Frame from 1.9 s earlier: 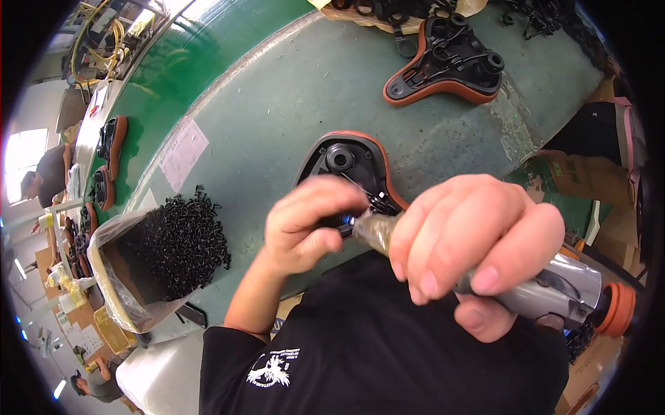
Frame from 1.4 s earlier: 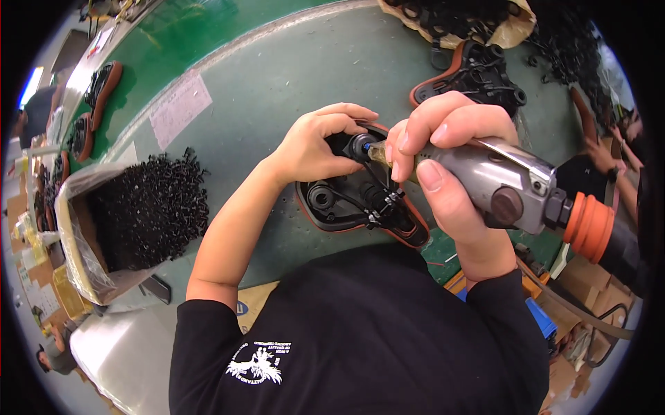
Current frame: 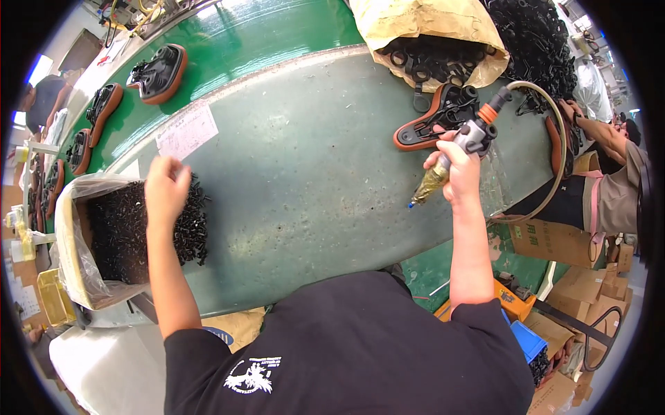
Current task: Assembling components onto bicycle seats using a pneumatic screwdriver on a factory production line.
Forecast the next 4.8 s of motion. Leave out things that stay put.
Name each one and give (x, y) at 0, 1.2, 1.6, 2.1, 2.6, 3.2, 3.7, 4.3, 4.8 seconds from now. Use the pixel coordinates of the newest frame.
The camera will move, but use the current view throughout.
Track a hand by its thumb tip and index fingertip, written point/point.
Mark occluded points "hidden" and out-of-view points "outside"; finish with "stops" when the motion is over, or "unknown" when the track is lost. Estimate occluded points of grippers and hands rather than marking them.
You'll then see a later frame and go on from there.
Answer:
pneumatic screwdriver: (462, 148) (440, 286) (451, 290) (357, 267) (325, 267) (332, 275) (428, 256) (483, 277) (500, 253)
black and brown bicycle seat: (439, 117) (439, 117) (439, 117) (345, 191) (364, 198) (349, 206) (339, 213) (339, 213) (343, 218)
left hand: (185, 171)/(174, 165) (321, 268)/(330, 254) (332, 277)/(327, 239) (321, 216)/(304, 192) (326, 215)/(312, 195) (330, 233)/(310, 209) (211, 205)/(209, 199) (346, 257)/(357, 241) (332, 205)/(339, 165)
right hand: (441, 141)/(444, 138) (431, 317)/(462, 285) (415, 320)/(443, 295) (336, 270)/(331, 249) (327, 265)/(319, 244) (323, 271)/(316, 249) (415, 269)/(438, 241) (471, 319)/(507, 287) (474, 264)/(505, 235)

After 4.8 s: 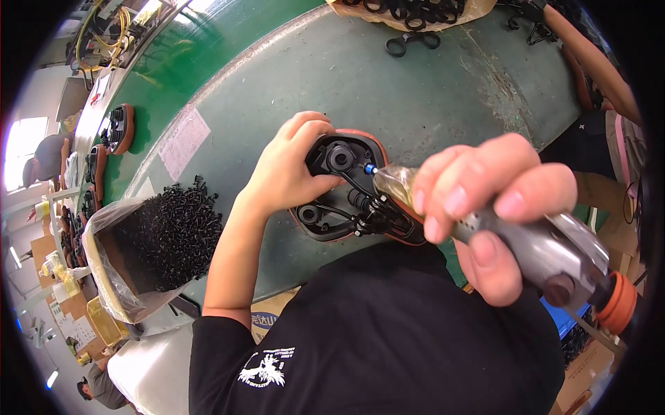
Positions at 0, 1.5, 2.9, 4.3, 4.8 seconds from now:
pneumatic screwdriver: (514, 239) (467, 187) (383, 129) (376, 172) (397, 157)
black and brown bicycle seat: (348, 189) (324, 203) (78, 157) stops
left hand: (334, 177)/(331, 132) (346, 166)/(349, 140) (198, 207)/(189, 209) (247, 221)/(225, 208) (205, 164)/(188, 162)
right hand: (478, 252)/(519, 211) (412, 171)/(425, 137) (347, 146)/(341, 124) (344, 174)/(333, 155) (359, 159)/(356, 136)

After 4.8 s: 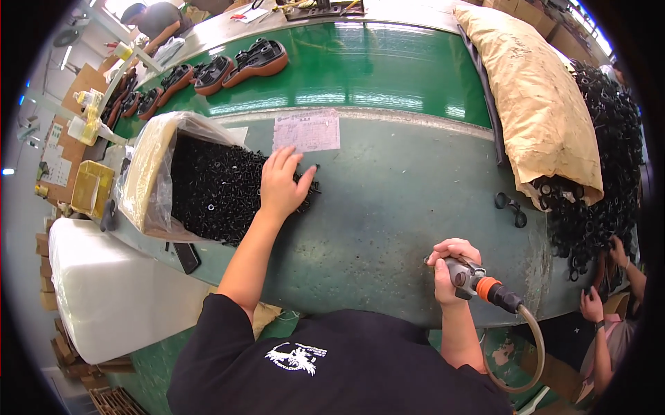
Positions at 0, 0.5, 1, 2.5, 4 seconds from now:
pneumatic screwdriver: (463, 276) (477, 268) (458, 251) (456, 256) (528, 329)
left hand: (310, 170)/(298, 156) (333, 204)/(329, 198) (332, 204)/(329, 198) (324, 209)/(325, 207) (362, 248)/(366, 243)
right hand: (437, 261)/(451, 247) (452, 253)/(466, 242) (430, 244)/(441, 227) (423, 251)/(436, 239) (512, 310)/(523, 303)

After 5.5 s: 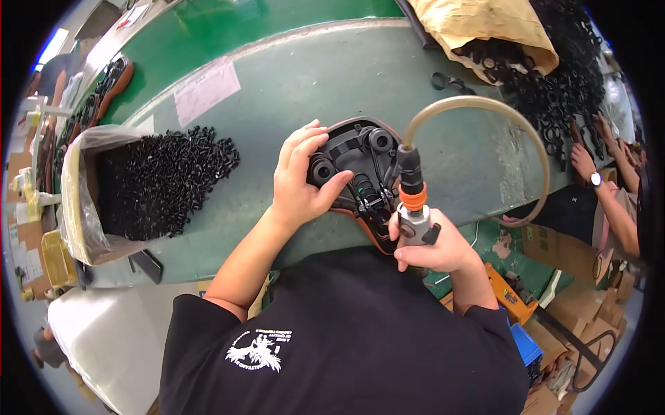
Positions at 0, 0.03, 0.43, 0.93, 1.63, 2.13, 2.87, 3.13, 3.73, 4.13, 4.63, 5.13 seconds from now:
pneumatic screwdriver: (414, 223) (418, 220) (521, 213) (480, 224) (336, 223) (320, 209) (430, 211) (478, 221) (524, 241) (507, 195) (446, 169) (488, 187)
black and brown bicycle seat: (359, 174) (358, 174) (356, 176) (350, 177) (368, 172) (366, 176) (354, 181) (354, 181) (354, 181) (356, 189) (357, 195) (361, 189)
left hand: (344, 170)/(326, 134) (345, 173)/(324, 138) (335, 171)/(315, 157) (330, 182)/(310, 144) (334, 177)/(319, 151) (341, 175)/(324, 156) (239, 163)/(233, 158) (258, 157)/(256, 159) (374, 231)/(385, 195) (353, 167)/(370, 138) (363, 171)/(365, 146) (358, 167)/(369, 141)
right hand: (401, 251)/(398, 235) (401, 252)/(398, 235) (487, 221)/(495, 183) (483, 243)/(505, 196) (334, 214)/(315, 178) (314, 200)/(305, 176) (422, 217)/(441, 178) (471, 239)/(501, 204) (493, 264)/(530, 235) (455, 181)/(480, 154) (387, 160)/(399, 142) (430, 175)/(452, 144)

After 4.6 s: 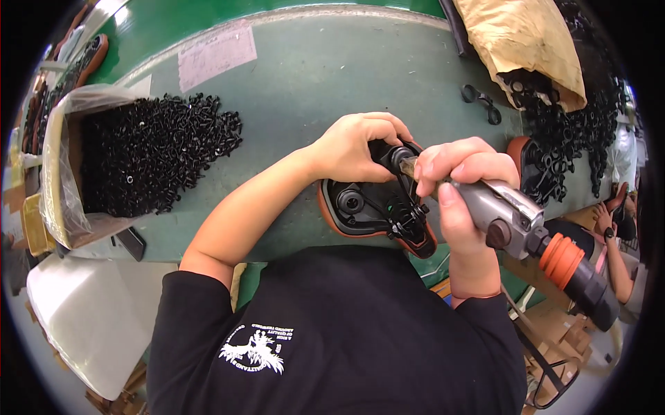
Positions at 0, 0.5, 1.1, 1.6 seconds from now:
pneumatic screwdriver: (494, 213) (529, 244) (529, 229) (456, 226)
black and brown bicycle seat: (374, 197) (380, 192) outside outside
black and brown bicycle seat: (533, 166) (533, 166) (533, 166) (447, 170)
left hand: (384, 174)/(393, 148) (382, 169)/(399, 145) (231, 127)/(221, 115) (244, 137)/(236, 139)
right hand: (434, 184)/(458, 173) (481, 217)/(511, 195) (517, 217)/(522, 214) (430, 241)/(433, 229)

